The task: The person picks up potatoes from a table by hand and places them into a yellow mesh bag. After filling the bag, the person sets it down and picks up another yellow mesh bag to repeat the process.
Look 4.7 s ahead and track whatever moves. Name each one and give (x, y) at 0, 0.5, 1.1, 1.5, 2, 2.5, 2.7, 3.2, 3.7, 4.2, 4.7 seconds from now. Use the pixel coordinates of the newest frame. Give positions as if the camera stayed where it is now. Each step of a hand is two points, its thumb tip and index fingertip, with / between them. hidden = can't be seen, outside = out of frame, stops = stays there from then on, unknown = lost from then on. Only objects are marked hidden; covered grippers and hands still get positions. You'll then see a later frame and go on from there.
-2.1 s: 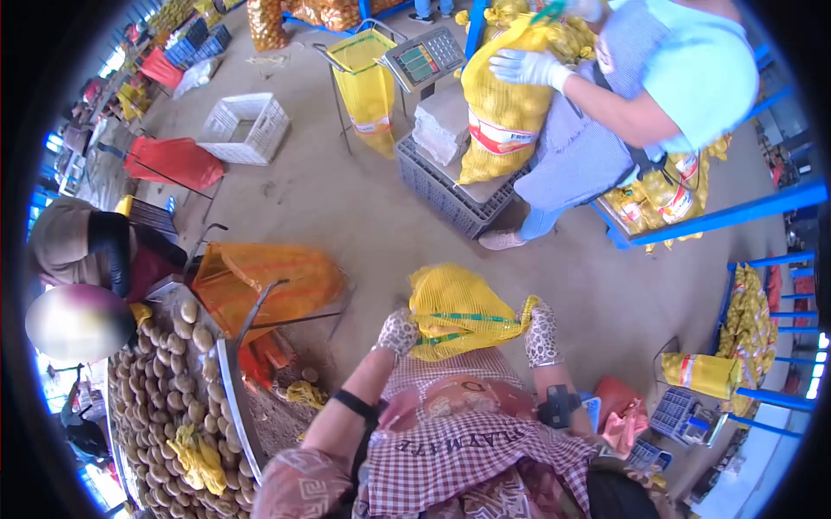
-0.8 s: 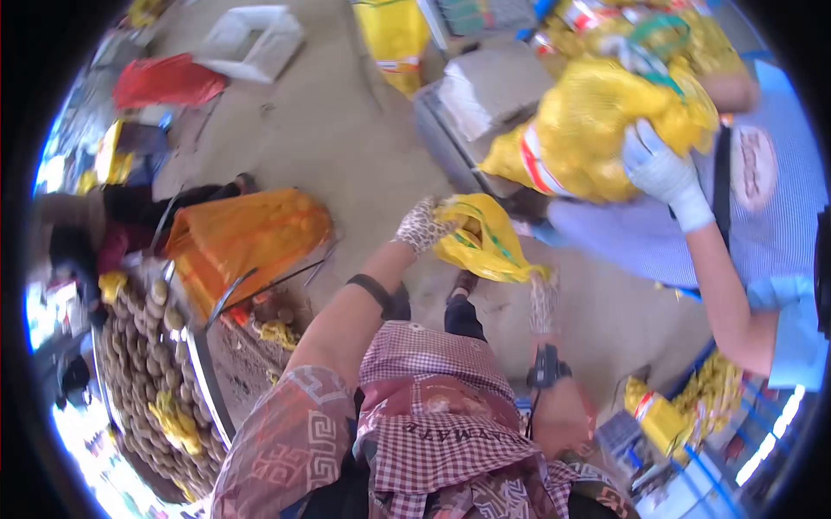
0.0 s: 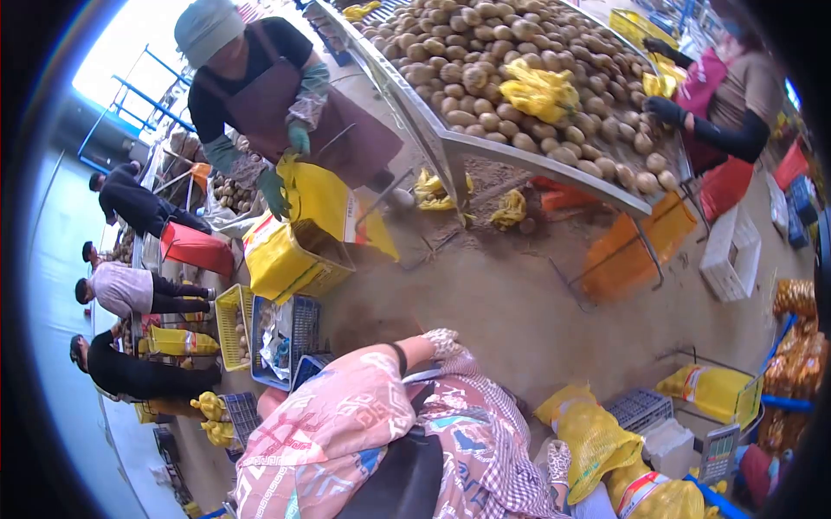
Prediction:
crumpled yellow mesh bag: (539, 91) (539, 91) (539, 91) (539, 91) (505, 77) (468, 111) (482, 113) (495, 116) (493, 136) (482, 106) (443, 116)
small oval potato: hidden hidden hidden hidden hidden hidden (647, 180) (662, 173) (679, 186) hidden hidden
left hand: (462, 350)/(455, 343) (367, 331)/(367, 329) (449, 205)/(446, 189) (488, 149)/(485, 129) (486, 75)/(487, 87) (463, 106)/(457, 105) (479, 110)/(471, 108) (491, 113)/(481, 110) (482, 133)/(473, 121) (479, 103)/(469, 102) (440, 114)/(427, 114)
right hand: (553, 439)/(556, 436) (474, 319)/(483, 310) (541, 200)/(549, 191) (575, 120)/(586, 108) (518, 89)/(520, 80) (586, 154)/(590, 143) (638, 182)/(654, 175) (682, 175)/(664, 164) (692, 184)/(678, 174) (663, 189)/(683, 186) (654, 167)/(662, 151)

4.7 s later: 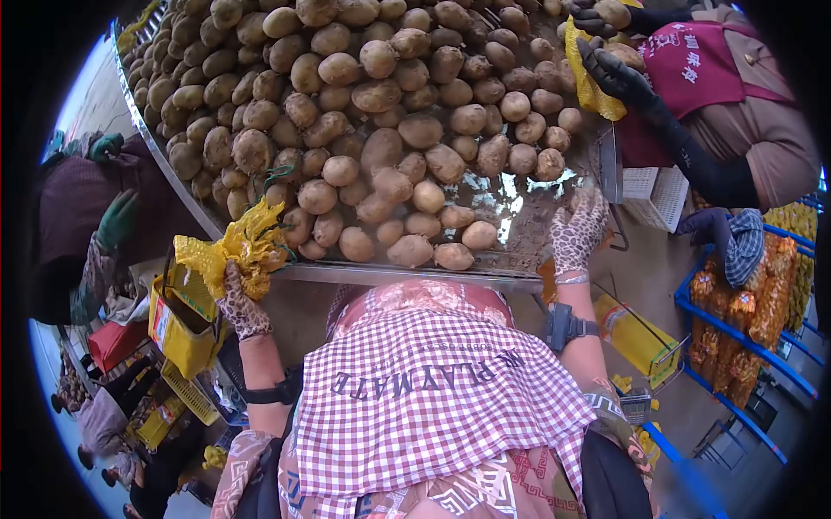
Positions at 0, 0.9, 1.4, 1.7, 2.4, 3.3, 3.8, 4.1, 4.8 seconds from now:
crumpled yellow mesh bag: (238, 249) (266, 232) (269, 233) (268, 232) (271, 235) (372, 167) (407, 183) (398, 188) (347, 174)
large oval potato: (380, 151) (380, 151) (380, 151) (380, 151) (380, 151) (425, 205) (434, 220) (428, 218) (413, 214)
left hand: (233, 263)/(220, 253) (260, 242)/(255, 228) (258, 244)/(254, 226) (259, 244)/(254, 225) (259, 246)/(257, 227) (365, 181)/(350, 163) (410, 209)/(397, 178) (389, 214)/(382, 180) (317, 161)/(350, 155)
right hand: (560, 210)/(578, 188) (491, 194)/(496, 183) (490, 234)/(498, 219) (483, 175)/(502, 142) (409, 162)/(428, 130) (451, 194)/(423, 173) (437, 208)/(434, 169) (416, 199)/(421, 171) (420, 242)/(432, 174)

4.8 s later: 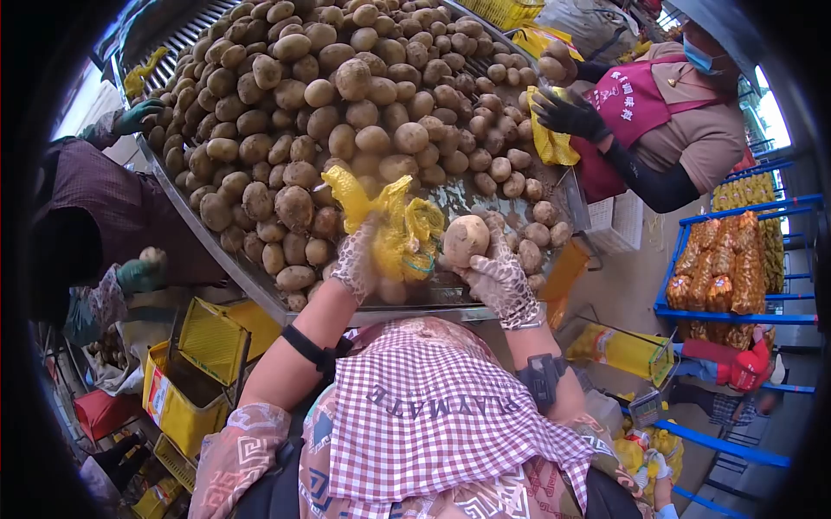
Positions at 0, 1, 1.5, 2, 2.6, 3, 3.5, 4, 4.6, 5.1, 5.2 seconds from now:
crumpled yellow mesh bag: (392, 224) (381, 212) (383, 227) (326, 237) (419, 230) (376, 292) (507, 305) (544, 309) (518, 223) (480, 209) (445, 226)
large oval potato: (466, 241) (451, 252) (414, 253) (361, 272) (208, 328) hidden hidden hidden hidden hidden hidden
large oblong potato: hidden hidden hidden hidden hidden hidden (402, 213) (429, 217) (467, 225) (421, 215) (418, 215)
left hand: (375, 210)/(395, 209) (379, 213)/(384, 209) (386, 238)/(382, 232) (344, 248)/(346, 232) (372, 239)/(351, 239) (355, 293)/(346, 264) (484, 328)/(502, 272) (450, 237)/(448, 204) (451, 203)/(463, 200) (400, 194)/(439, 199) (405, 192)/(440, 197)
right hand: (480, 256)/(472, 214) (450, 283)/(451, 221) (411, 281)/(419, 215) (364, 301)/(355, 226) (197, 351)/(202, 323) (337, 283)/(324, 216) (512, 309)/(507, 291) (544, 308)/(544, 295) (516, 219)/(520, 212) (480, 218)/(487, 196) (445, 239)/(468, 207)

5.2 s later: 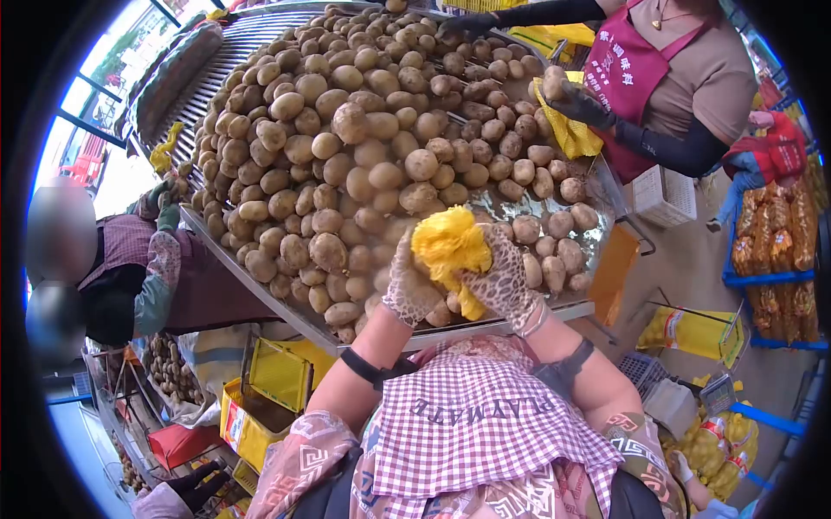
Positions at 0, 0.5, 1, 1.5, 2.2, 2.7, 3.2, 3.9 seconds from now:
crumpled yellow mesh bag: (453, 250) (488, 217) (461, 231) (495, 234) (563, 279) (467, 259) (494, 236) (427, 248)
large oblong potato: (424, 245) (407, 253) (392, 270) (298, 354) hidden hidden hidden hidden
oblong brown potato: hidden hidden hidden (326, 320) hidden hidden (433, 266) hidden
left hand: (408, 226)/(446, 221) (390, 235)/(421, 229) (381, 244)/(414, 239) (271, 350)/(291, 331) (398, 310)/(379, 287) (423, 258)/(441, 249) (437, 285)/(423, 249) (397, 240)/(423, 236)
right hand: (455, 263)/(474, 226) (485, 222)/(491, 211) (463, 240)/(469, 221) (492, 232)/(490, 230) (551, 280)/(543, 276) (476, 277)/(490, 239) (497, 241)/(508, 229) (454, 254)/(454, 217)

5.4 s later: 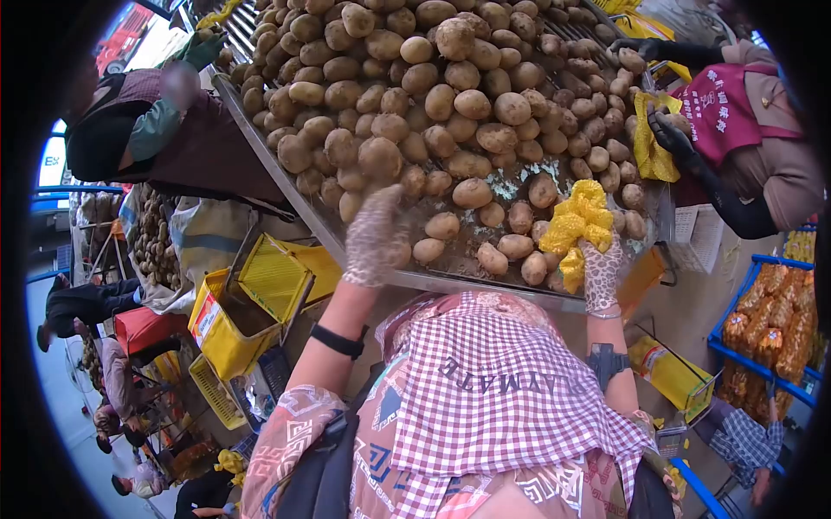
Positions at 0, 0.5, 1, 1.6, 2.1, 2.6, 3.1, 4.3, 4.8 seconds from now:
crumpled yellow mesh bag: (579, 227) (511, 218) (563, 209) (509, 190) (524, 199) (512, 220) (549, 216) (603, 268) (621, 297)
smooth oval potato: hidden hidden (490, 200) hidden hidden hidden (322, 261) hidden hidden
left hand: (404, 218)/(398, 187) (497, 224)/(502, 199) (496, 217)/(486, 175) (480, 170)/(521, 176) (493, 181)/(506, 175) (480, 172)/(510, 179) (297, 242)/(321, 236) (462, 173)/(463, 163) (554, 190)/(562, 165)
right hand: (579, 238)/(598, 220) (525, 251)/(529, 212) (568, 217)/(580, 194) (517, 239)/(532, 187) (517, 239)/(539, 192) (519, 252)/(538, 213) (546, 234)/(555, 216) (602, 281)/(613, 273) (622, 307)/(631, 301)

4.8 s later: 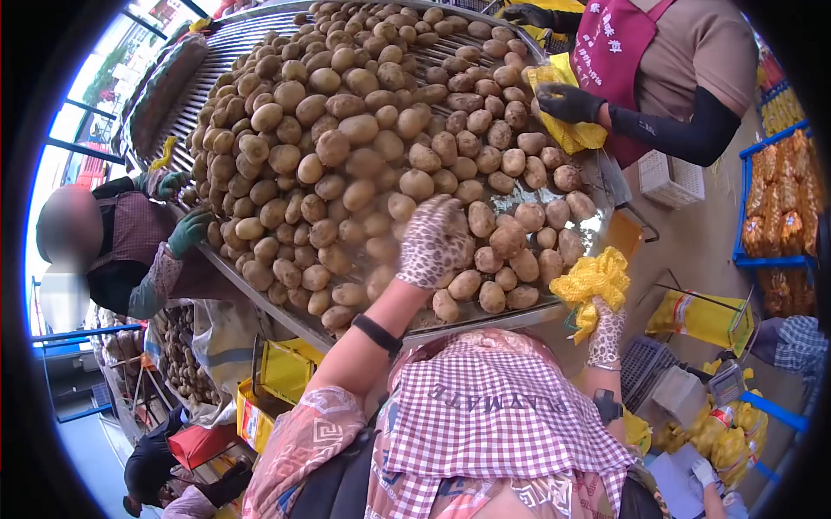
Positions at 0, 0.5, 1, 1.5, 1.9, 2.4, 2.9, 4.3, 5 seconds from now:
crumpled yellow mesh bag: (592, 284) (595, 269) (606, 260) (618, 283) (608, 261) (492, 253) (494, 252) (504, 259) (508, 255)
large round potato: hidden hidden hidden hidden (440, 216) (439, 246) (438, 284) (398, 271) (389, 279)
left hand: (459, 226)/(455, 199) (448, 233)/(426, 205) (524, 228)/(521, 212) (440, 226)/(426, 203) (422, 203)/(450, 204) (482, 254)/(482, 227) (449, 306)/(444, 256) (386, 263)/(408, 246) (393, 294)/(391, 255)
right hand: (594, 294)/(606, 282) (600, 279)/(610, 268) (610, 268)/(618, 257) (622, 290)/(628, 285) (616, 274)/(621, 255) (510, 272)/(514, 232) (508, 265)/(508, 235) (502, 269)/(513, 248) (507, 265)/(515, 244)

